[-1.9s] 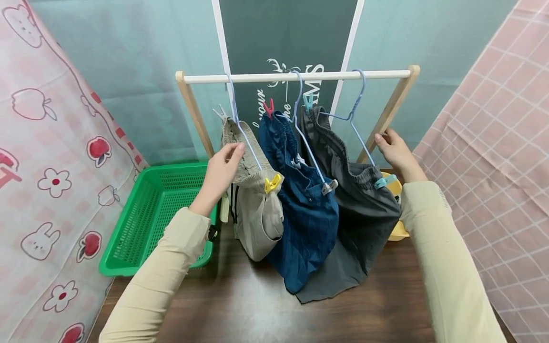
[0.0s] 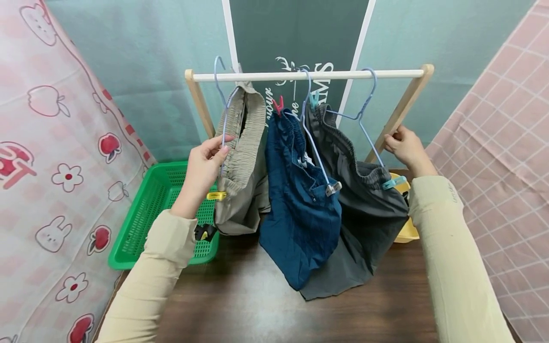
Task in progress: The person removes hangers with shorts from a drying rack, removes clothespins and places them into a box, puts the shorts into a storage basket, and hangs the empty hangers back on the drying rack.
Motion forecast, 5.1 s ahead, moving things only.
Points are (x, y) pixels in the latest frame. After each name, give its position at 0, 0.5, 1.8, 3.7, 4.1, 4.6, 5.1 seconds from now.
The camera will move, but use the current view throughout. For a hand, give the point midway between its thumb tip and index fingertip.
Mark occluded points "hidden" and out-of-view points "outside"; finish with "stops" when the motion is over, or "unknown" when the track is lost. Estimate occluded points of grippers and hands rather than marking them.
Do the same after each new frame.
beige shorts: (243, 167) (231, 172) (195, 187) (120, 168) (149, 173) (163, 198) (164, 203)
light blue wire hanger: (227, 105) (212, 116) (109, 162) (21, 179) (54, 146) (101, 162) (105, 172)
translucent white clothespin: (241, 77) (250, 79) (179, 97) hidden (81, 65) (159, 106) (169, 124)
yellow clothespin: (216, 196) (188, 204) (107, 246) (85, 225) (96, 232) (95, 240) hidden
left hand: (234, 141) (208, 147) (107, 195) (32, 173) (71, 177) (93, 187) (97, 196)

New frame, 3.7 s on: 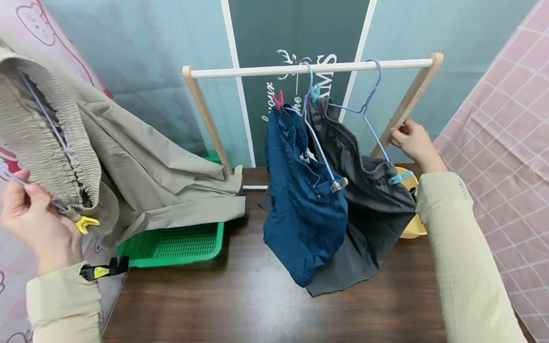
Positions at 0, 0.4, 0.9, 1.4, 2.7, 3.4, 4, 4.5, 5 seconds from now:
beige shorts: (120, 167) (149, 172) (164, 196) (165, 201) (168, 217) (179, 216) stops
light blue wire hanger: (21, 179) (53, 146) (101, 161) (105, 172) (122, 190) (152, 187) (160, 189) (164, 189) (164, 187)
translucent white clothespin: hidden (77, 64) (158, 104) (168, 122) (207, 169) (234, 177) (238, 181) (242, 186) (244, 183)
yellow clothespin: (86, 224) (97, 231) (96, 239) hidden (59, 238) (81, 223) (88, 221) (93, 218) (95, 221)
left hand: (32, 173) (71, 177) (94, 186) (98, 195) (107, 204) (133, 198) (144, 199) (149, 198) (149, 197)
right hand: (400, 121) (399, 121) (399, 121) (407, 118) (329, 134) (266, 181) (243, 171) (245, 181) (249, 179)

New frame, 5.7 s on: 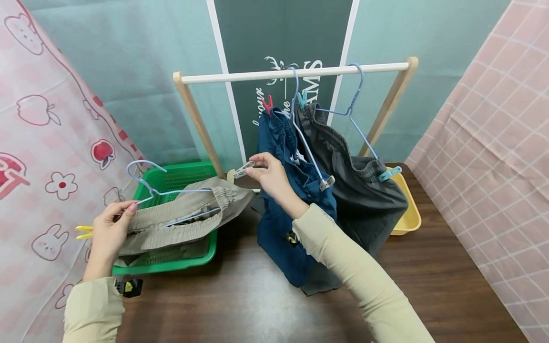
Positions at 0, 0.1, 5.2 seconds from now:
yellow clothespin: (84, 232) (84, 232) (86, 243)
right hand: (251, 164) (254, 160) (436, 146)

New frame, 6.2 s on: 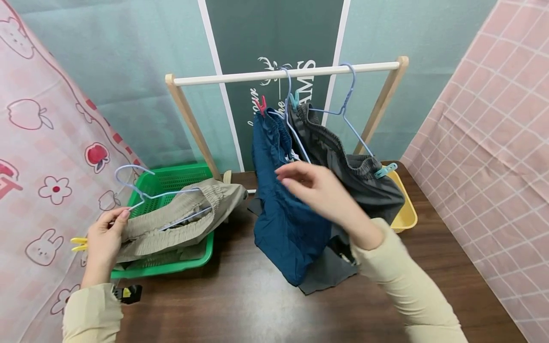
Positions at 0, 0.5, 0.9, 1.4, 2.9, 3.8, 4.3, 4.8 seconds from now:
beige shorts: (176, 225) (174, 225) (173, 225) (173, 225) (171, 227) (158, 231) (149, 231) (153, 228)
light blue wire hanger: (144, 196) (144, 198) (151, 199) (158, 197) (180, 183) (148, 177) (125, 171) (133, 164)
yellow clothespin: (80, 244) (76, 240) (79, 236) (86, 233) (103, 214) (55, 221) (32, 230) (52, 215)
left hand: (129, 209) (129, 211) (134, 210) (141, 209) (106, 224) (55, 236) (31, 243) (53, 226)
right hand: (286, 177) (235, 200) (225, 204) (229, 204) (241, 192) (238, 194) stops

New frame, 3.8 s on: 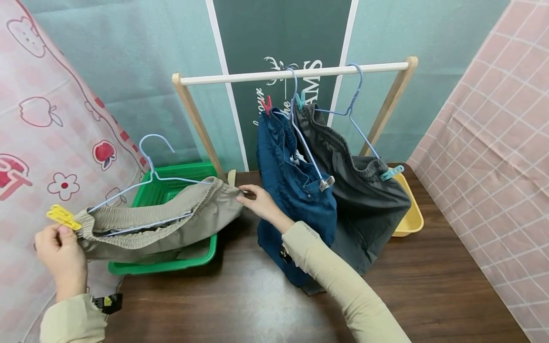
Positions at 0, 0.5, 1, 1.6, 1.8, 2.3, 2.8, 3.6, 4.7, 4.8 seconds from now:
beige shorts: (163, 229) (154, 229) (158, 226) (168, 221) (170, 221) (174, 222) (178, 228) stops
light blue wire hanger: (154, 175) (132, 169) (139, 162) (171, 161) (178, 163) (190, 165) (201, 169) stops
yellow clothespin: (63, 217) (41, 226) (60, 211) (111, 194) (118, 196) (141, 196) (161, 201) (170, 207) (174, 206) (175, 205)
left hand: (63, 232) (39, 239) (61, 222) (107, 206) (113, 208) (135, 210) (159, 220) (166, 227) stops
right hand: (242, 193) (243, 195) (240, 196) (229, 194) (223, 193) (205, 193) (188, 198) (170, 204) (187, 203) (186, 203)

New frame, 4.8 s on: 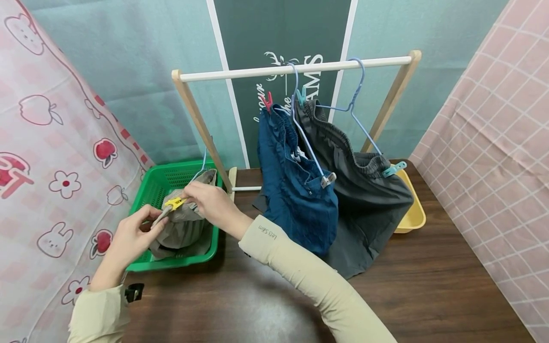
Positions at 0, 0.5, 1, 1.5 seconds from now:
beige shorts: (181, 230) (176, 220) (172, 220) (170, 221)
light blue wire hanger: (203, 168) (199, 164) (188, 166) (184, 170)
yellow clothespin: (176, 203) (200, 172) (217, 140) (280, 102)
left hand: (167, 222) (146, 209) (138, 206) (127, 207)
right hand: (187, 201) (209, 170) (228, 138) (294, 102)

